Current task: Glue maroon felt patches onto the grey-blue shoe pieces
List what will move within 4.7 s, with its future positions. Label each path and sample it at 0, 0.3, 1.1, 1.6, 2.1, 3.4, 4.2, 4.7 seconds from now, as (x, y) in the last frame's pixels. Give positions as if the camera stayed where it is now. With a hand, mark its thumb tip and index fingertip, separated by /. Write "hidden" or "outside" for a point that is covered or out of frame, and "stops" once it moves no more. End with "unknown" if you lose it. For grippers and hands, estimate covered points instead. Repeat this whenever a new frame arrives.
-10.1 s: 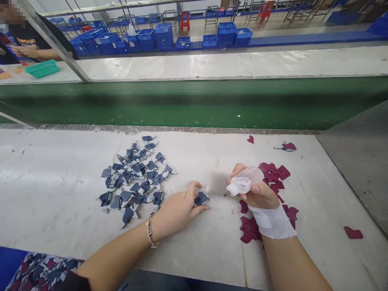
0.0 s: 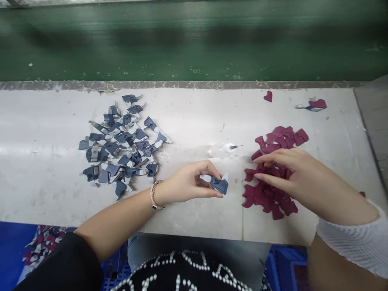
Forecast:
grey-blue shoe piece: (219, 185) (218, 182) (218, 176) (215, 175) (218, 179) (222, 186) (220, 182) (217, 192)
maroon felt patch: hidden hidden (223, 179) (219, 176) (223, 183) (221, 192) (219, 188) (216, 198)
left hand: (223, 200)/(220, 182) (224, 198)/(220, 179) (222, 188)/(221, 172) (222, 188)/(217, 172) (223, 193)/(224, 177) (221, 198)/(225, 187) (221, 195)/(219, 188) (223, 208)/(214, 197)
right hand: (254, 171)/(253, 164) (240, 174)/(250, 176) (229, 181)/(233, 183) (224, 177)/(232, 180) (225, 176)/(222, 175) (229, 191)/(217, 185) (227, 186)/(216, 181) (222, 197)/(216, 198)

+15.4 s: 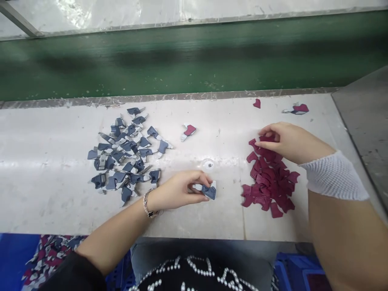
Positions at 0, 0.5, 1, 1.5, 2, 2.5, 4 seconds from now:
grey-blue shoe piece: (207, 191) (206, 208) (205, 196) (207, 197) (197, 192) (210, 200) (206, 195)
maroon felt patch: (266, 140) (248, 149) (231, 211) (212, 206) (239, 188) (247, 154) (243, 126)
left hand: (212, 203)/(210, 191) (212, 218)/(208, 202) (209, 204)/(205, 195) (214, 205)/(208, 195) (204, 200)/(197, 192) (214, 206)/(209, 197) (210, 202)/(206, 192)
right hand: (254, 138)/(260, 139) (242, 150)/(248, 152) (233, 210)/(228, 199) (217, 204)/(216, 200) (242, 190)/(248, 189) (247, 148)/(253, 150) (218, 205)/(216, 205)

